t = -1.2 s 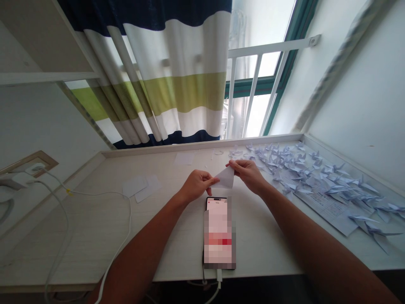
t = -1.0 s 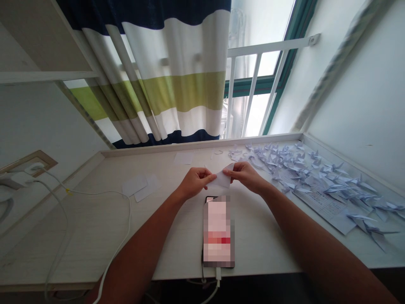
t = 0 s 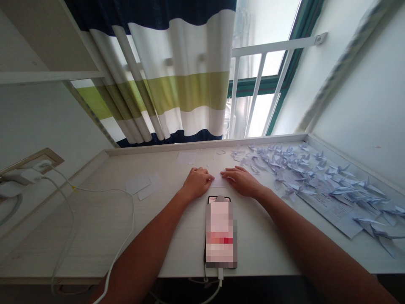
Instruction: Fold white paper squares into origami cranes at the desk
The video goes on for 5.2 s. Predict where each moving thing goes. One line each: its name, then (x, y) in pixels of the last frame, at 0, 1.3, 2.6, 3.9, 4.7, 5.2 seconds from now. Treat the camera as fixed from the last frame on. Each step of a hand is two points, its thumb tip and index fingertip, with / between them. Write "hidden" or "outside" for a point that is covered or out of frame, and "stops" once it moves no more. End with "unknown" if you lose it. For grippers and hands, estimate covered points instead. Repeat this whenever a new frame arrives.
left hand: (212, 179)/(215, 180) (215, 181)/(215, 173) (217, 180)/(213, 169) (214, 176)/(211, 169) (217, 180)/(211, 168) (217, 180)/(211, 165)
right hand: (227, 177)/(220, 178) (220, 184)/(217, 185) (219, 183)/(217, 183) stops

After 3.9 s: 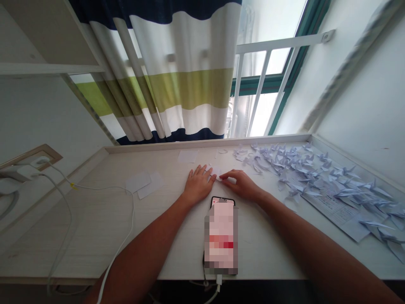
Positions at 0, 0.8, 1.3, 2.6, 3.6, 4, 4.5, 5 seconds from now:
left hand: (215, 175)/(212, 169) (219, 180)/(213, 167) (219, 180)/(213, 164) (218, 180)/(212, 168) (219, 180)/(220, 176) (218, 180)/(220, 176) (219, 179)/(220, 175) (218, 180)/(220, 173)
right hand: (223, 180)/(218, 179) (222, 180)/(221, 184) (222, 180)/(221, 184) (222, 177)/(221, 180) (223, 176)/(222, 178) (223, 171)/(223, 173) (223, 166)/(223, 169) (223, 168)/(222, 170)

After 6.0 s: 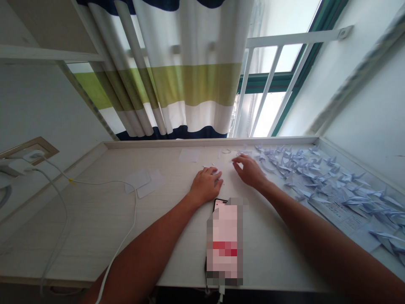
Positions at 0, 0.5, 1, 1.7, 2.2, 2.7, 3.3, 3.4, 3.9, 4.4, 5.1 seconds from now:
folded white paper square: (218, 172) (217, 176) (216, 178) (215, 176) (215, 176) (215, 176) (213, 176) (213, 176) (222, 170) (230, 171) (228, 169)
left hand: (222, 180)/(222, 173) (221, 179)/(218, 172) (219, 178)/(220, 177) (219, 179)/(218, 177) (218, 180)/(218, 175) (219, 179)/(218, 171) (219, 181)/(219, 172) (219, 180)/(221, 175) (223, 171)/(224, 167) (219, 164)/(220, 169) (230, 172)/(230, 174)
right hand: (234, 162)/(231, 162) (222, 182)/(221, 179) (226, 182)/(223, 184) (222, 181)/(221, 184) (224, 181)/(222, 184) (223, 180)/(222, 183) (241, 162)/(238, 162) (244, 162)/(241, 161) (248, 171)/(241, 171) (236, 169)/(238, 176) (229, 175)/(235, 180)

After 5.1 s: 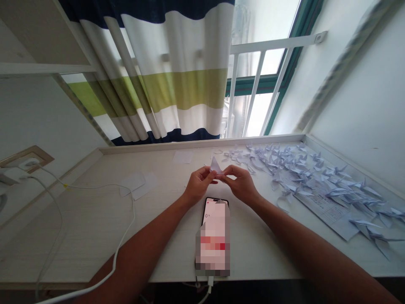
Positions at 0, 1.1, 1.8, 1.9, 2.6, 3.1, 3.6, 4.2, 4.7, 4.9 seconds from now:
folded white paper square: (216, 168) (219, 179) (227, 176) (228, 177) (229, 181) (232, 184) (230, 181) (224, 180) (217, 184) (217, 184)
left hand: (217, 171)/(219, 173) (212, 174)/(213, 175) (224, 180)/(221, 183) (225, 182)/(221, 185) (225, 181)/(224, 186) (227, 184)/(225, 192) (225, 182)/(224, 189) (222, 175)/(221, 181) (217, 170)/(217, 175) (218, 170)/(217, 176)
right hand: (216, 174)/(223, 178) (228, 167)/(229, 173) (226, 168)/(222, 172) (227, 167)/(224, 171) (229, 164)/(227, 169) (230, 163)/(229, 168) (228, 165)/(227, 171) (222, 169)/(223, 178) (216, 175)/(219, 184) (215, 176)/(220, 184)

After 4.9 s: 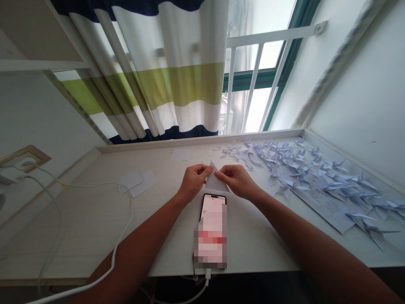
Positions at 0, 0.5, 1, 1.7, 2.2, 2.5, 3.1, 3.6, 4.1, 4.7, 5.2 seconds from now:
folded white paper square: (215, 180) (209, 172) (198, 160) (219, 166) (218, 169) (217, 170) (214, 171) (220, 167) (223, 169) (219, 167) (221, 166)
left hand: (215, 166)/(215, 173) (207, 159)/(208, 166) (193, 153)/(195, 157) (215, 167)/(216, 170) (214, 167)/(214, 170) (215, 166)/(214, 169) (214, 166)/(217, 167) (215, 173)/(221, 170) (215, 178)/(223, 176) (208, 175)/(218, 174) (218, 174)/(218, 172)
right hand: (212, 172)/(218, 180) (213, 173)/(220, 184) (224, 162)/(234, 179) (222, 166)/(221, 173) (227, 161)/(221, 168) (225, 163)/(220, 169) (222, 167)/(218, 169) (226, 168)/(225, 162) (238, 154)/(228, 159) (225, 165)/(224, 169) (222, 165)/(218, 171)

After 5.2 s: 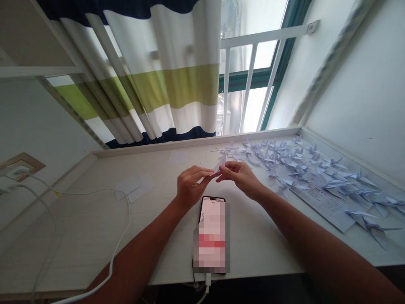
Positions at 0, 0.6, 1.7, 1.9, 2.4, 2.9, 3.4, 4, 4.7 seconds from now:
folded white paper square: (218, 168) (213, 167) (217, 173) (214, 170) (214, 173) (215, 171) (215, 171) (214, 171) (213, 175)
left hand: (215, 176)/(216, 175) (203, 162)/(201, 165) (210, 171)/(210, 166) (212, 171)/(212, 168) (209, 169)/(209, 165) (211, 169)/(210, 165) (214, 171)/(211, 166) (214, 170)/(212, 167) (214, 174)/(217, 171)
right hand: (219, 167)/(216, 173) (219, 171)/(216, 172) (221, 166)/(220, 164) (220, 170)/(218, 167) (220, 169)/(215, 163) (222, 166)/(218, 157) (218, 170)/(215, 165) (217, 169)/(215, 167) (216, 173)/(210, 172)

